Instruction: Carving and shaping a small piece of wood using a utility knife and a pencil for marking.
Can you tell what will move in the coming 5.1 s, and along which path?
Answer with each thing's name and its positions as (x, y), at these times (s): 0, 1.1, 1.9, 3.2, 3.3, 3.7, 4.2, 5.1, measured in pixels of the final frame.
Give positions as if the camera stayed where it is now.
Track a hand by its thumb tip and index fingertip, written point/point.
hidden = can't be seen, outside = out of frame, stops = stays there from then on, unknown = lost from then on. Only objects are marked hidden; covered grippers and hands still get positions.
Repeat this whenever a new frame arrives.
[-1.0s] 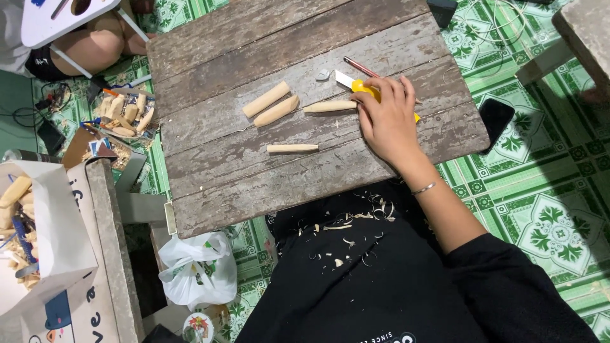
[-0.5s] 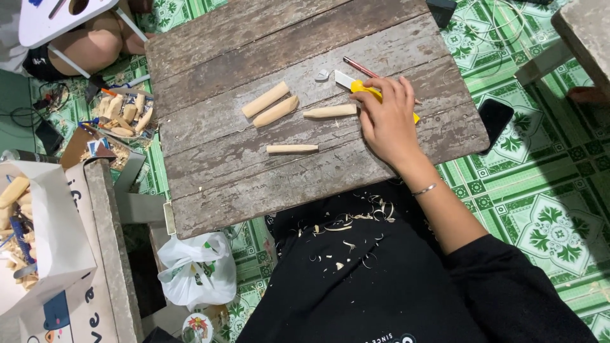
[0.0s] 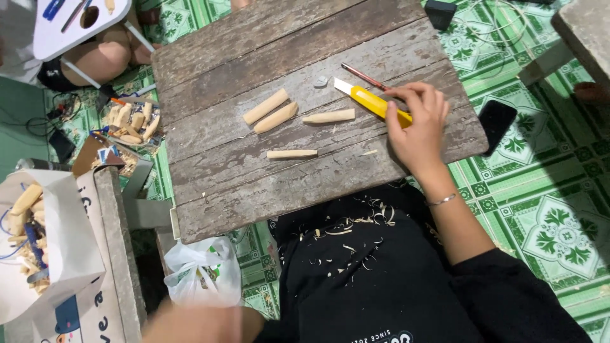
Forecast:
yellow utility knife: (376, 104) (376, 104) (374, 103) (342, 143) (321, 166) (320, 171) (320, 171) (353, 141)
thin carved wooden stick: (292, 153) (292, 150) (293, 155) (290, 168) stops
left hand: (231, 251)/(233, 254) (297, 174)/(285, 172) (291, 168)/(289, 153) (295, 174)/(289, 162) stops
right hand: (390, 102)/(387, 94) (390, 111)/(386, 103) (382, 117)/(390, 94) (342, 152)/(341, 131) (325, 173)/(321, 153) (321, 179)/(311, 163) (320, 178)/(313, 163) (378, 109)/(391, 93)

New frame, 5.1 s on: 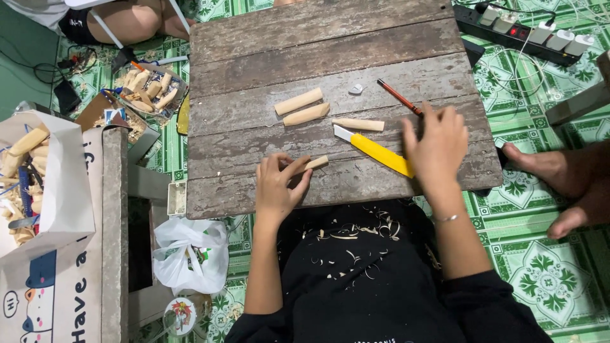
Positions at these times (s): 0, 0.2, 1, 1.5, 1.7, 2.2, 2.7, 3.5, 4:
red and black pencil: (410, 105) (412, 105) (374, 176) stops
left hand: (310, 171)/(307, 159) (311, 172)/(312, 161) (317, 181)/(316, 171) stops
right hand: (403, 127)/(418, 114) (422, 116)/(425, 112) (342, 163)/(350, 179) (343, 164)/(350, 179) (343, 164)/(350, 179) (343, 166)/(350, 180) (344, 165)/(352, 180) (343, 166)/(351, 181) (343, 166)/(357, 181)

